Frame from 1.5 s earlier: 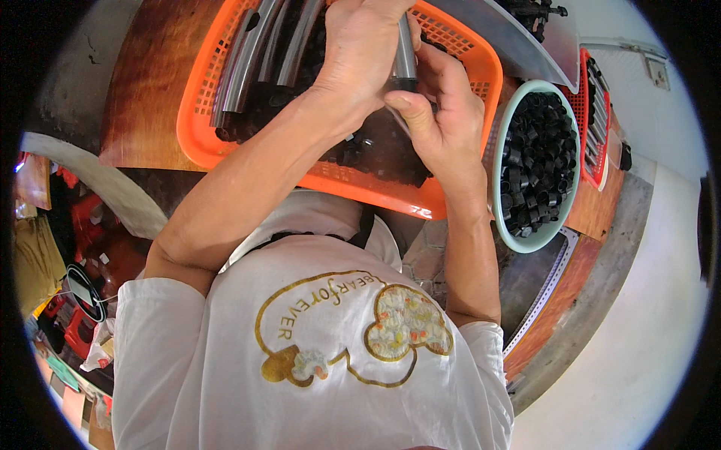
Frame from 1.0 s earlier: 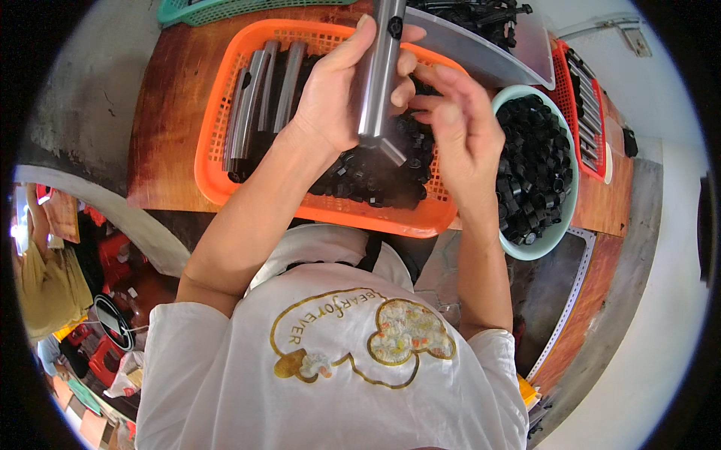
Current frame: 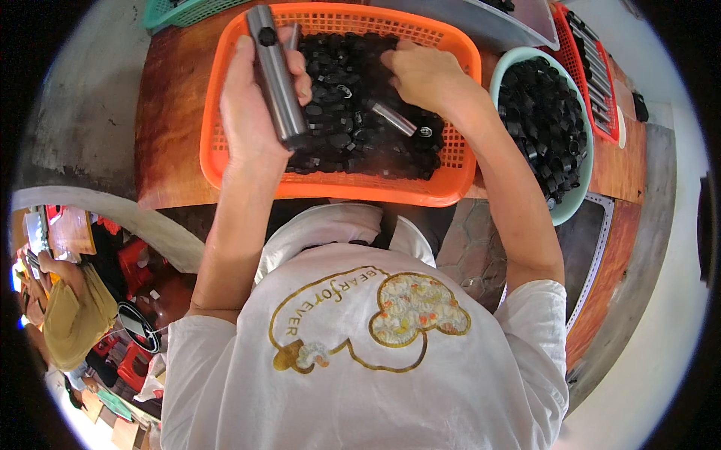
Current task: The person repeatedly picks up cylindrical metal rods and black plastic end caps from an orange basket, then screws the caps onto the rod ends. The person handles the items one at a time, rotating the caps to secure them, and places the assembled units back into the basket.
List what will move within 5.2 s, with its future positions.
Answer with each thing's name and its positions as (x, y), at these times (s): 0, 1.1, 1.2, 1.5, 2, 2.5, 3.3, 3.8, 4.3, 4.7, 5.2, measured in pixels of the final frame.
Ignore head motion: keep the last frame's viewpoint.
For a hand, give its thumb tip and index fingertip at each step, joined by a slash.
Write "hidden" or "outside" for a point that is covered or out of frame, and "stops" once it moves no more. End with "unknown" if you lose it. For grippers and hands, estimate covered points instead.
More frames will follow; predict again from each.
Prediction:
curved metal tube handle: (277, 77) (325, 111) (325, 111) (326, 116) (329, 123) (329, 125) (332, 133) (331, 137) (335, 143) (336, 143) (343, 146)
black oval plastic button: hidden (334, 73) (335, 73) (336, 78) (341, 86) (340, 93) (344, 97) (340, 99) (347, 107) hidden hidden
left hand: (239, 43)/(291, 33) (302, 61)/(339, 79) (303, 62)/(340, 81) (301, 63)/(343, 98) (306, 69)/(357, 104) (306, 72)/(350, 104) (320, 89)/(364, 93) (332, 99)/(364, 104) (335, 108)/(363, 112) (338, 116)/(363, 99) (346, 123)/(362, 101)
right hand: (398, 76)/(393, 65) (326, 64)/(319, 30) (323, 64)/(319, 24) (323, 62)/(329, 33) (332, 70)/(312, 58) (336, 84)/(313, 64) (343, 88)/(316, 66) (333, 86)/(313, 71) (339, 76)/(318, 63) (335, 96)/(324, 92) (338, 104)/(333, 87)

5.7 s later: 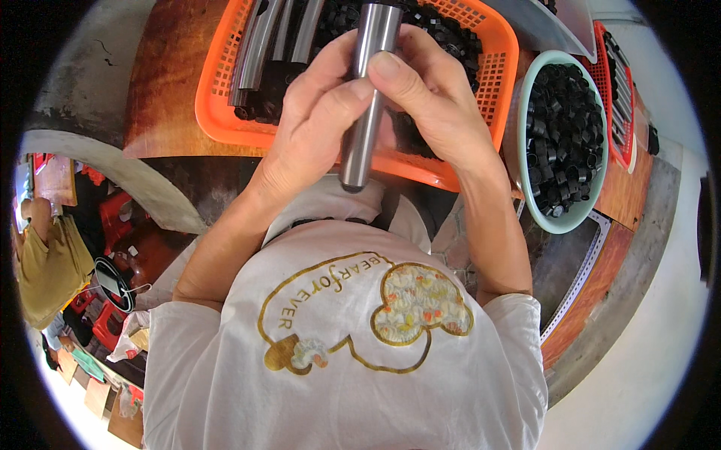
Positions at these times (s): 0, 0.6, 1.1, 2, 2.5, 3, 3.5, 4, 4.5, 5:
curved metal tube handle: (367, 99) (387, 85) (405, 75) (394, 93) (349, 92) (364, 72) (372, 69) (344, 37) (355, 44) (360, 48)
black oval plastic button: hidden hidden (420, 35) hidden hidden hidden hidden (338, 4) (364, 15) hidden
left hand: (368, 78)/(382, 38) (384, 57)/(381, 14) (403, 88)/(377, 8) (308, 29)/(398, 38) (348, 43)/(371, 44) (381, 27)/(389, 37) (393, 24)/(397, 45) outside outside/(381, 8) outside/(398, 15)
right hand: (376, 53)/(360, 46) (414, 31)/(375, 55) (446, 18)/(394, 26) (393, 52)/(365, 84) (332, 54)/(326, 102) (358, 32)/(330, 74) (368, 27)/(333, 61) (456, 34)/(431, 45) (552, 107)/(556, 100) (498, 66)/(509, 51)

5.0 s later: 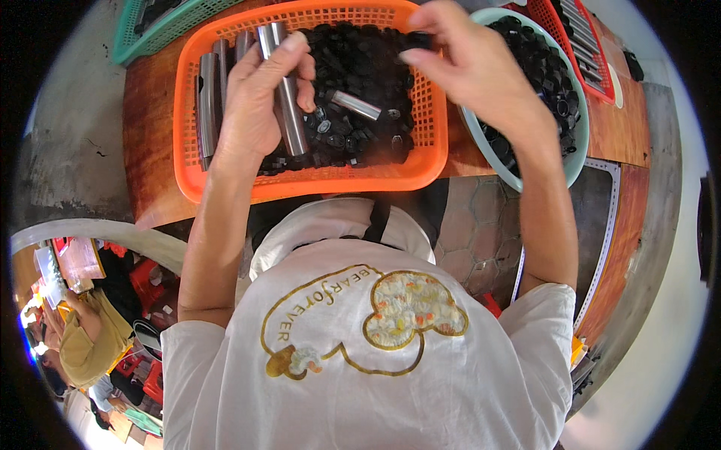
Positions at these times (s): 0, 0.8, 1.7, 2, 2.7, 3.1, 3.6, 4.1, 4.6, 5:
curved metal tube handle: (283, 92) (292, 91) (303, 82) (303, 76) (314, 70) (318, 70) (324, 78) (314, 74) (324, 76) (326, 81)
black plastic end cap: (418, 43) (319, 42) (303, 30) (298, 28) (310, 27) (321, 29) (335, 32) (321, 30) (338, 36) (344, 41)
left hand: (287, 36)/(306, 48) (303, 56)/(319, 48) (337, 67)/(341, 47) (337, 61)/(338, 39) (339, 58)/(315, 52) (346, 61)/(326, 48) (359, 69)/(343, 57) (351, 71)/(343, 60) (353, 73)/(341, 52) (358, 79)/(349, 53)
right hand: (418, 52)/(425, 33) (332, 55)/(313, 23) (329, 54)/(280, 20) (339, 46)/(275, 13) (365, 49)/(288, 12) (360, 44)/(307, 12) (348, 49)/(328, 28) (368, 44)/(309, 9) (349, 59)/(325, 22) (347, 57)/(325, 31)

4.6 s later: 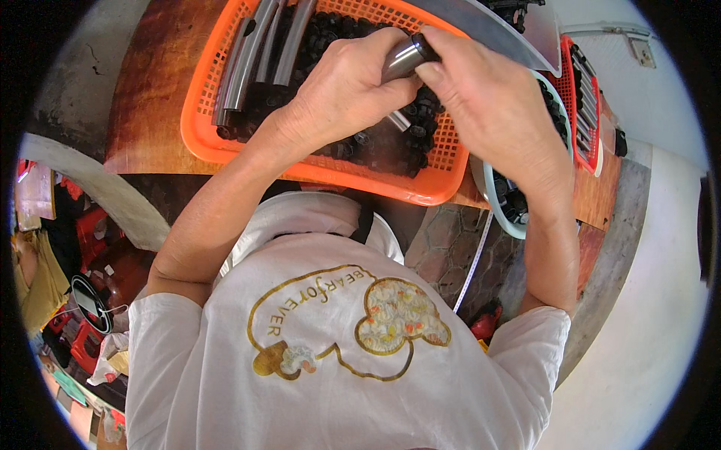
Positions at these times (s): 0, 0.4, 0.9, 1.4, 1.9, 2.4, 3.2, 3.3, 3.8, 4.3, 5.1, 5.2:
curved metal tube handle: (383, 74) (385, 80) (389, 86) (388, 89) (378, 92) (422, 60) (438, 63) (438, 68) (455, 86) (433, 93) (434, 112) (419, 103)
black oval plastic button: hidden hidden hidden hidden hidden (469, 58) (473, 63) (469, 68) (482, 92) (458, 98) (467, 125) (459, 114)
black plastic end cap: (426, 47) (429, 54) (434, 65) (429, 72) (432, 47) (517, 43) (527, 73) (530, 83) (528, 99) (507, 106) (511, 124) hidden
left hand: (414, 84)/(406, 59) (419, 91)/(416, 64) (425, 99)/(424, 61) (422, 109)/(422, 65) (440, 82)/(434, 70) outside/(419, 30) (405, 79)/(424, 52) (405, 81)/(425, 57) (408, 106)/(426, 62) (392, 100)/(405, 76) (396, 133)/(416, 82) (399, 90)/(404, 74)
right hand: (426, 72)/(420, 29) (427, 70)/(415, 37) (451, 36)/(408, 21) (434, 48)/(377, 48) (440, 36)/(402, 30) (499, 47)/(477, 27) (630, 85)/(565, 6) (645, 96)/outside (664, 142)/outside (631, 94)/outside (633, 86)/outside (582, 45)/outside

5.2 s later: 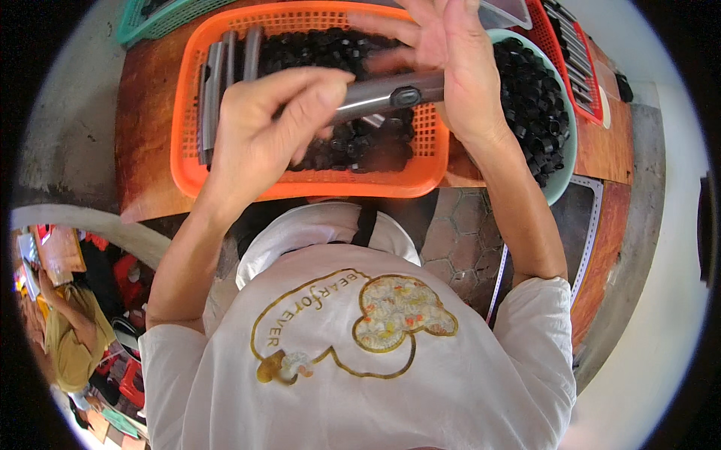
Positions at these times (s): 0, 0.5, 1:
curved metal tube handle: (360, 99) (334, 90) (344, 106)
black oval plastic button: (406, 97) (391, 95) (394, 109)
left hand: (334, 94)/(347, 75) (183, 43)/(272, 14) (358, 69)/(359, 59)
right hand: outside (383, 27)/outside (394, 27)/(386, 2)

